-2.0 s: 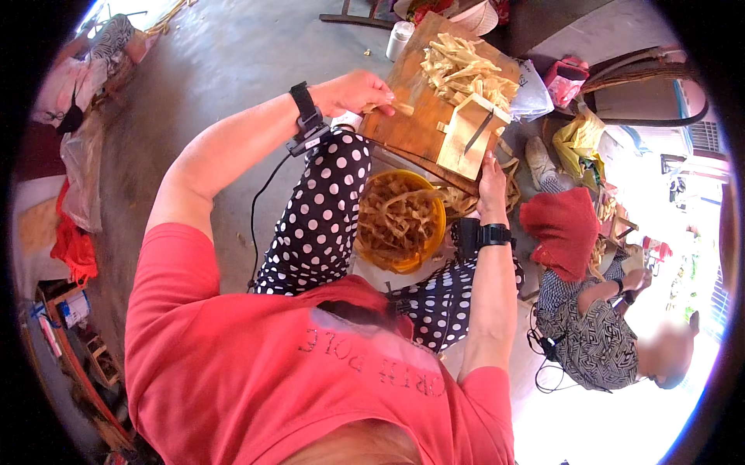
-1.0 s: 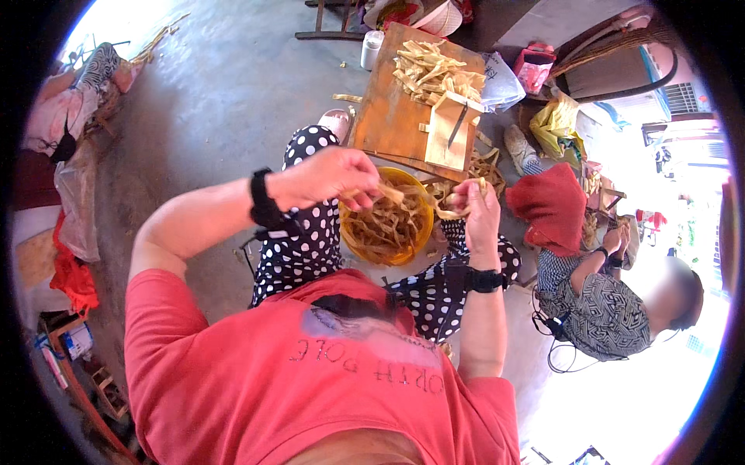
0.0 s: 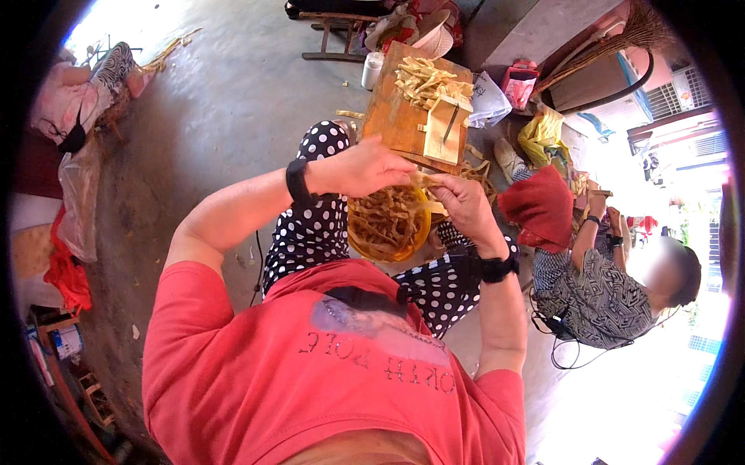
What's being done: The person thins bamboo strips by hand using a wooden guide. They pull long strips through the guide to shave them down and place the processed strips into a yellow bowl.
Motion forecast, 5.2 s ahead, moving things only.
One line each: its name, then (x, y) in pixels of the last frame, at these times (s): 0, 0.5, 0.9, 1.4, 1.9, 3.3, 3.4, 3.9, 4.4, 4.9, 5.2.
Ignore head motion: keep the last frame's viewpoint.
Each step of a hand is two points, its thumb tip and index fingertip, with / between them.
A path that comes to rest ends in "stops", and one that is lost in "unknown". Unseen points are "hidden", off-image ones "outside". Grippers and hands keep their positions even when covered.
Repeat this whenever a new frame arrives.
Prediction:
long pale bamboo strip: (424, 180) (411, 185) (422, 178) (420, 176) (416, 196) (424, 187) (427, 185) (442, 161) (449, 132) (462, 170) (434, 184)
left hand: (410, 182)/(423, 172) (409, 189)/(425, 201) (422, 198)/(437, 192) (407, 189)/(418, 184) (418, 210)/(422, 201) (420, 189)/(431, 178) (428, 188)/(434, 184) (435, 154)/(434, 154) (442, 127)/(441, 129) (419, 168)/(428, 168) (433, 185)/(441, 177)
right hand: (444, 194)/(436, 188) (429, 201)/(422, 190) (430, 189)/(415, 213) (437, 195)/(432, 191) (432, 209)/(430, 207) (437, 196)/(438, 203) (442, 196)/(441, 202) (464, 170)/(460, 178) (472, 146)/(469, 147) (479, 183)/(475, 182) (442, 194)/(439, 193)

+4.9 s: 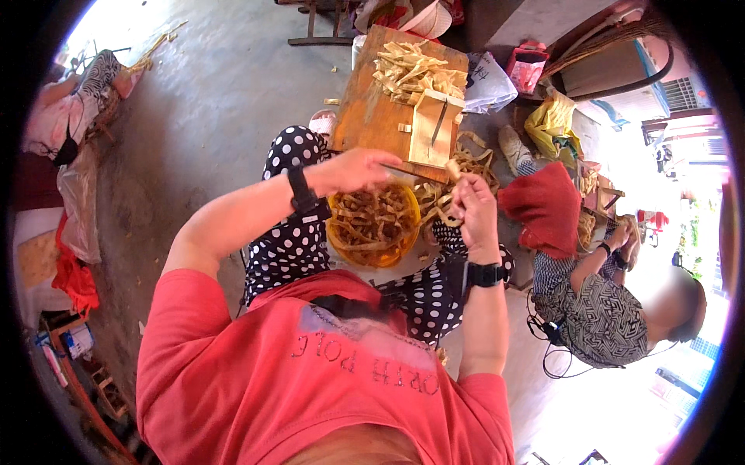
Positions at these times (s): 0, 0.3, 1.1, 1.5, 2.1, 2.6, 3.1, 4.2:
long pale bamboo strip: (452, 172) (415, 192) (402, 201) (417, 213) (408, 210) (408, 209) (398, 211) (411, 191)
left hand: (401, 172)/(412, 170) (413, 195)/(423, 184) (405, 215)/(420, 227) (409, 239)/(427, 233) (407, 231)/(405, 235) (405, 230)/(406, 227) (379, 202)/(382, 188) (404, 184)/(409, 172)
right hand: (471, 188)/(467, 186) (425, 204)/(422, 202) (427, 218)/(420, 233) (417, 221)/(402, 240) (438, 217)/(436, 212) (419, 217)/(422, 221) (426, 225)/(423, 228) (438, 208)/(439, 208)

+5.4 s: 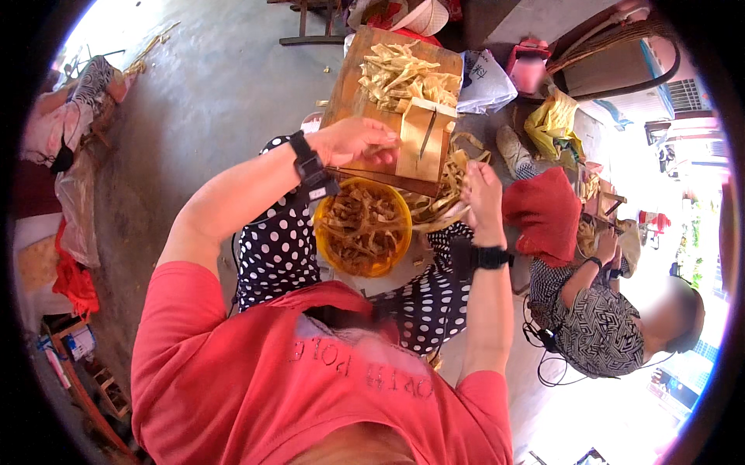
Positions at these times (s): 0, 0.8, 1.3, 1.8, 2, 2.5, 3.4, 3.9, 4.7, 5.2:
long pale bamboo strip: (456, 209) (431, 208) (385, 224) (387, 218) (391, 215) (395, 214) (400, 212) (398, 207) (415, 192) (431, 143)
left hand: (401, 142)/(406, 149) (382, 216)/(391, 204) (377, 211)/(386, 199) (387, 239)/(401, 251) (389, 243)/(407, 231) (392, 253)/(413, 235) (393, 239)/(400, 232) (396, 217)/(402, 201) (409, 197)/(418, 191) (422, 136)/(423, 140)
right hand: (475, 173)/(472, 176) (421, 222)/(419, 227) (413, 245)/(408, 246) (406, 236)/(396, 237) (413, 227)/(393, 245) (417, 215)/(405, 210) (408, 220)/(416, 212) (417, 213)/(413, 210) (434, 205)/(435, 201) (455, 158)/(455, 156)

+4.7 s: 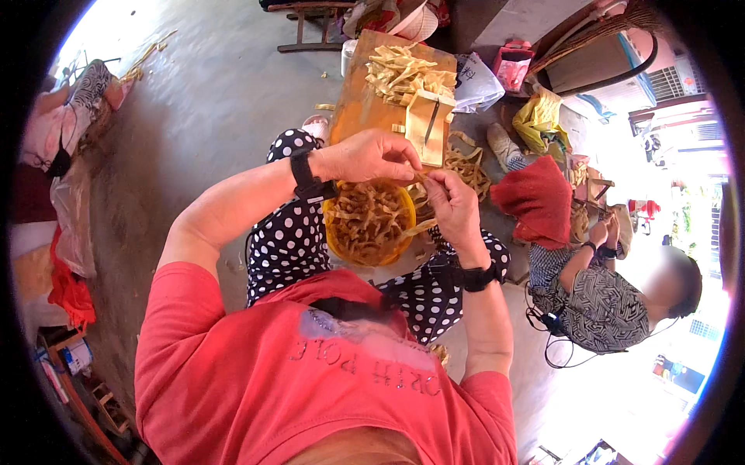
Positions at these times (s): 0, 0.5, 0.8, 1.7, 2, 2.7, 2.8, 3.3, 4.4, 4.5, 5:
long pale bamboo strip: (421, 177) (431, 136) (444, 146) (422, 207) (403, 234) (404, 209) (398, 196) (415, 218) (405, 218) (406, 215) (398, 200)
left hand: (417, 181)/(424, 176) (423, 129)/(424, 133) (413, 127)/(413, 132) (383, 208)/(382, 211) (402, 209)/(406, 207) (404, 218)/(412, 233) (402, 204)/(416, 216) (409, 247)/(426, 233) (403, 238)/(407, 229) (402, 235)/(408, 227) (406, 211)/(410, 200)
right hand: (439, 189)/(440, 186) (454, 149)/(453, 148) (466, 152)/(465, 152) (428, 216)/(422, 225) (412, 225)/(412, 233) (416, 224)/(410, 212) (425, 216)/(413, 220) (421, 210)/(405, 221) (411, 216)/(421, 206) (415, 216)/(424, 202) (418, 208)/(417, 201)

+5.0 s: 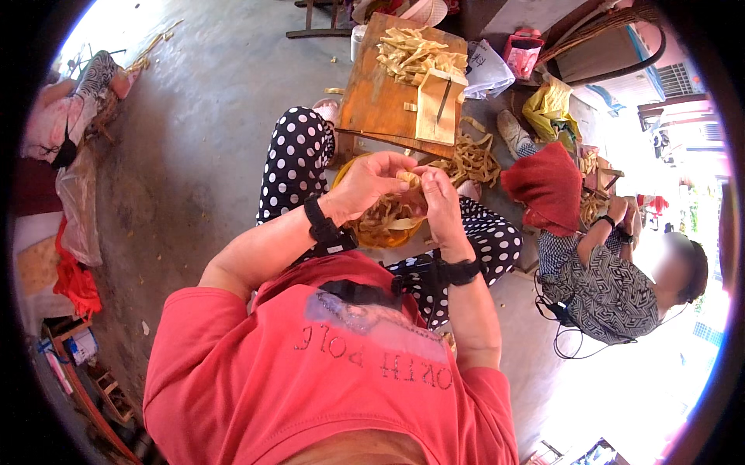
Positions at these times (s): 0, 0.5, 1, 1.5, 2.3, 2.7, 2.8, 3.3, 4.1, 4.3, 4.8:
long pale bamboo strip: (409, 178) (411, 167) (419, 171) (440, 145) (458, 148) (417, 191) (413, 176) (404, 195) (426, 174) (426, 170) (418, 193)
left hand: (417, 189)/(421, 178) (404, 171)/(409, 169) (411, 175)/(420, 165) (431, 140)/(431, 142) (405, 131)/(412, 138) (416, 171)/(421, 174) (409, 169)/(413, 173) (410, 206)/(412, 212) (427, 220)/(442, 194) (430, 218)/(441, 181) (418, 203)/(424, 206)
right hand: (429, 186)/(428, 180) (437, 186)/(438, 187) (444, 186)/(443, 191) (463, 158)/(460, 160) (477, 159)/(473, 159) (434, 182)/(429, 175) (435, 187)/(430, 184) (433, 191)/(429, 191) (450, 174)/(431, 180) (452, 182)/(441, 175) (434, 195)/(439, 191)

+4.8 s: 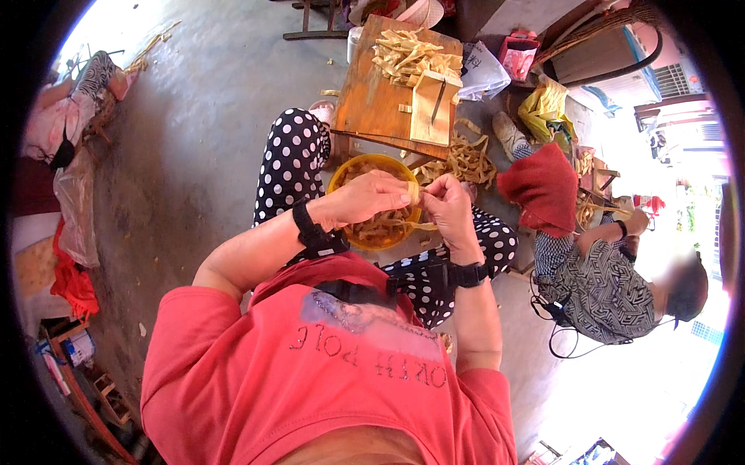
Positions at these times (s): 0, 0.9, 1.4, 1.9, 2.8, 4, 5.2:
long pale bamboo strip: (413, 193) (409, 175) (416, 170) (432, 141) (451, 152) (397, 204) (417, 178)
left hand: (413, 203)/(419, 207) (394, 173)/(398, 159) (414, 183)/(432, 167) (425, 136)/(426, 142) (405, 146)/(417, 152) (414, 202)/(419, 218) (415, 202)/(426, 193)
right hand: (429, 196)/(434, 192) (438, 188)/(432, 195) (435, 180)/(437, 190) (455, 157)/(453, 160) (468, 163)/(462, 163) (425, 206)/(419, 191) (441, 183)/(436, 181)

